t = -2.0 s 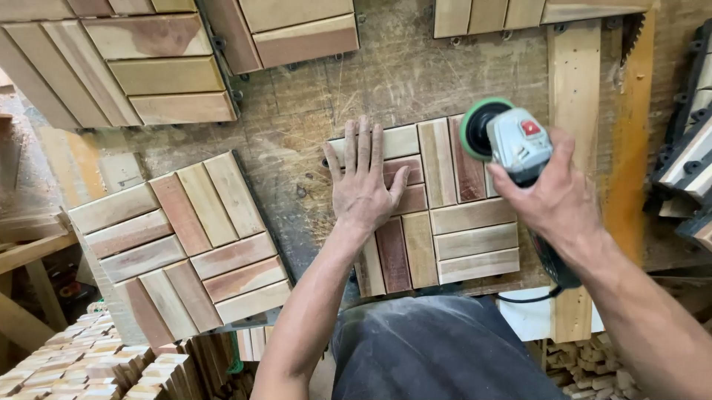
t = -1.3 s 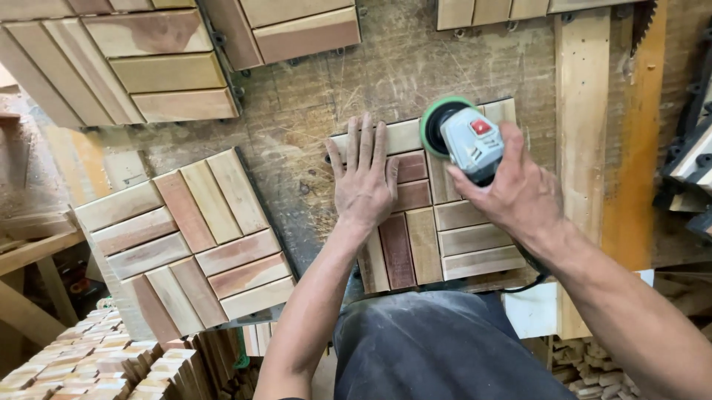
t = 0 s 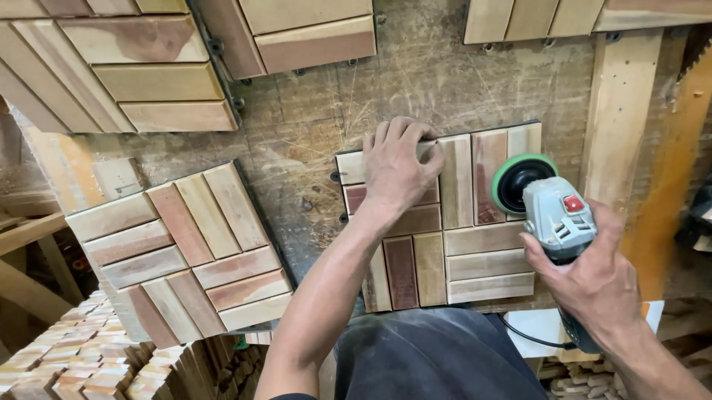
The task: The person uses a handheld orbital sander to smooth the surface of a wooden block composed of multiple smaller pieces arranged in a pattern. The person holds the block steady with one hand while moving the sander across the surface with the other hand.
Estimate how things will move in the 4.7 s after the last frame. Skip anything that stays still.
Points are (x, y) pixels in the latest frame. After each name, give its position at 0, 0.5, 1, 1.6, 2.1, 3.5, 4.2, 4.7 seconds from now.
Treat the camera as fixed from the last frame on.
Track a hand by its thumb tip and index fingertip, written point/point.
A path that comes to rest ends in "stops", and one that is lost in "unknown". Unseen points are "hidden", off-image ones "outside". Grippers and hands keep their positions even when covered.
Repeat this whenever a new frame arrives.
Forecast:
orbital sander with green pad: (558, 219) (527, 203) (480, 169) (521, 147) (558, 183) (534, 213) (547, 174) (556, 213)
left hand: (435, 147)/(429, 141) (436, 125)/(437, 130) (385, 140)/(395, 98) (426, 135)/(427, 138) (437, 125)/(436, 127) (468, 103)/(458, 118) (399, 191)/(361, 158) (411, 170)/(411, 138)
right hand: (527, 248)/(592, 207) (500, 233)/(565, 183) (457, 201)/(517, 148) (491, 175)/(553, 138) (523, 207)/(593, 171) (507, 243)/(567, 203) (515, 197)/(578, 169) (524, 235)/(590, 207)

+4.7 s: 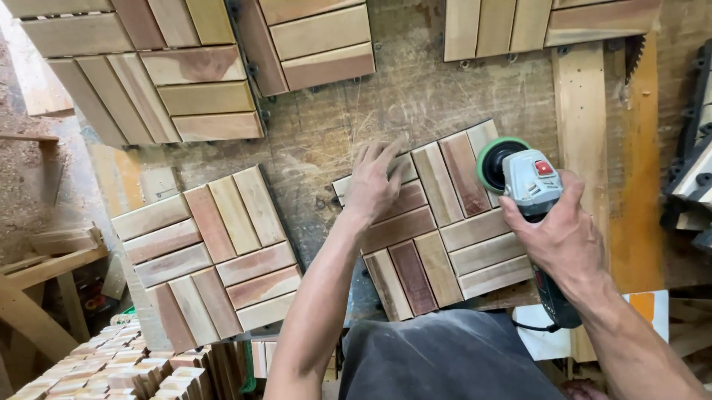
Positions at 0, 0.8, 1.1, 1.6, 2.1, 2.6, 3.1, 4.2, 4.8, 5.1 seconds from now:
orbital sander with green pad: (532, 183) (517, 157) (501, 146) (502, 227) (502, 231) (511, 200) (520, 146) (480, 245) (468, 238) (498, 252)
patterned wooden deck tile with reddish slats: (438, 228) (436, 227) (437, 225) (439, 226) (438, 227) (438, 228) (433, 215) (430, 207) stops
left hand: (407, 163)/(405, 136) (395, 146)/(389, 154) (395, 164)/(395, 149) (388, 163)/(396, 148) (409, 167)/(401, 150) (392, 192)/(348, 164) (397, 169)/(356, 141) (396, 153)/(363, 123) (396, 151)/(364, 123) (424, 178)/(415, 136)
right hand: (506, 202)/(561, 178) (492, 177)/(541, 153) (473, 168)/(527, 139) (482, 252)/(528, 222) (484, 257)/(529, 224) (484, 226)/(535, 193) (495, 168)/(548, 137) (464, 269)/(508, 237) (451, 266)/(496, 234) (482, 274)/(524, 248)

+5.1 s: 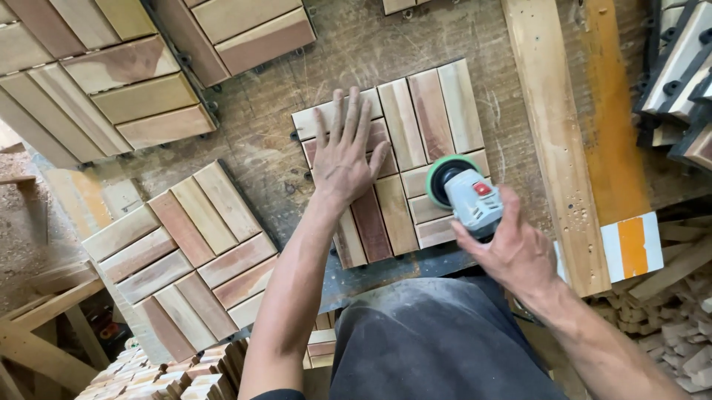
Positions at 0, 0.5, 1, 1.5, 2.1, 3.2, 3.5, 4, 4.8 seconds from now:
orbital sander with green pad: (473, 202) (492, 227) (460, 205) (531, 172) (469, 237) (492, 219) (499, 222) (496, 218) (448, 258)
left hand: (389, 142)/(370, 100) (431, 150)/(423, 101) (424, 139)/(422, 104) (414, 138)/(415, 106) (417, 147)/(413, 119) stops
right hand: (460, 228)/(498, 193) (473, 254)/(519, 216) (438, 229)/(485, 192) (504, 191)/(559, 171) (454, 266)/(494, 226) (466, 241)/(516, 207) (466, 243)/(522, 217) (466, 242)/(519, 212) (433, 288)/(474, 243)

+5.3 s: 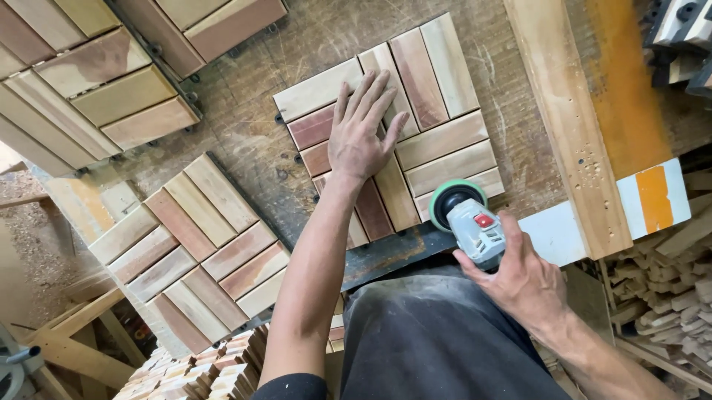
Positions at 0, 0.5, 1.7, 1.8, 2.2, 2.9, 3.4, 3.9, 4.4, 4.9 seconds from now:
orbital sander with green pad: (476, 231) (491, 217) (456, 224) (470, 225) (513, 163) (512, 180) (482, 35) (461, 152) (396, 84) (431, 205)
left hand: (406, 113)/(396, 87) (405, 112)/(396, 88) (406, 110)/(396, 89) (407, 110)/(398, 86) (452, 212)/(426, 164) (426, 124)/(397, 88) (462, 200)/(443, 164) (407, 200)/(367, 183) (375, 196)/(354, 174) (345, 193)/(317, 176)
right hand: (459, 265)/(504, 214) (470, 248)/(519, 203) (443, 253)/(480, 205) (454, 256)/(493, 208) (491, 192)/(544, 147) (498, 217)/(539, 152) (463, 64)/(511, 9) (466, 190)/(477, 117) (391, 117)/(403, 48) (442, 234)/(430, 173)

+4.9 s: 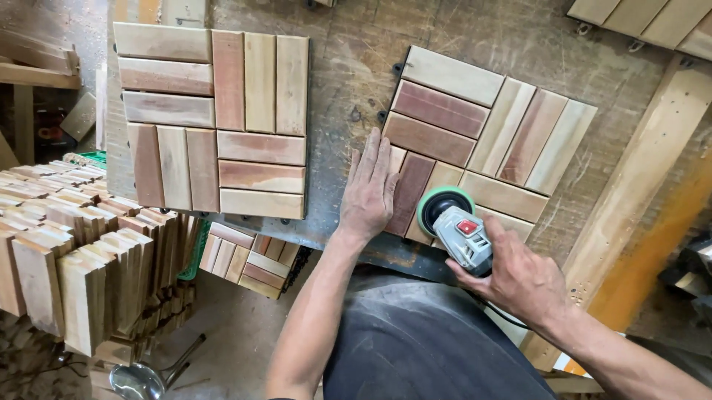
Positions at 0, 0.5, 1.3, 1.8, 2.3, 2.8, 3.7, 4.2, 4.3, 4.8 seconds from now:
orbital sander with green pad: (463, 239) (496, 151) (447, 248) (461, 176) (425, 225) (463, 164) (424, 240) (427, 225) (422, 234) (518, 197)
patterned wooden deck tile with reddish slats: (464, 169) (463, 170) (461, 168) (450, 167) (447, 170) (439, 169) (446, 170) (453, 168) (455, 169) (464, 169)
left hand: (398, 173)/(388, 140) (392, 182)/(384, 149) (395, 191)/(387, 158) (383, 203)/(368, 169) (356, 211)/(356, 173) (343, 219)/(346, 166) (348, 218)/(351, 167) (351, 218)/(357, 168) (355, 222)/(359, 165) (435, 174)/(425, 115)
right hand: (452, 267)/(484, 214) (475, 179)/(525, 137) (437, 283)/(470, 223) (443, 205)/(486, 161) (416, 252)/(446, 206) (442, 190)/(486, 148) (418, 272)/(444, 214) (417, 260)/(446, 203) (414, 265)/(442, 211) (493, 218)/(549, 184)

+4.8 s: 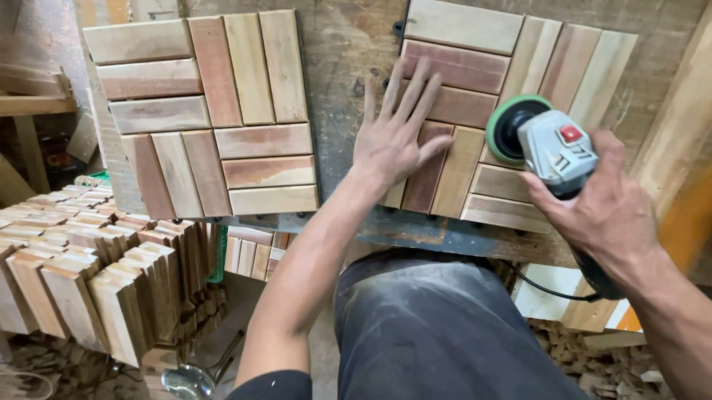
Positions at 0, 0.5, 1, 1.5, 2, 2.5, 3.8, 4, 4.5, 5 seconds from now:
orbital sander with green pad: (557, 153) (551, 163) (534, 96) (531, 94) (468, 154) (429, 177) (431, 146) (412, 200) (420, 186) (411, 208)
patterned wooden deck tile with reddish slats: (489, 131) (486, 125) (488, 129) (486, 130) (482, 130) (481, 129) (470, 135) stops
left hand: (457, 142)/(438, 76) (440, 178)/(365, 115) (436, 194)/(404, 142) (448, 237)/(445, 189) (435, 255)/(417, 214) (425, 250)/(405, 219) (408, 245)/(386, 221) (390, 241)/(375, 233) (334, 211)/(334, 194) (372, 100)/(393, 78)
right hand: (530, 181)/(594, 134) (522, 195)/(585, 146) (504, 130)/(570, 79) (504, 127)/(564, 74) (460, 191)/(492, 128) (422, 218)/(450, 152) (426, 181)/(452, 123) (411, 238)/(428, 170) (415, 222)/(437, 159) (409, 246)/(427, 177)

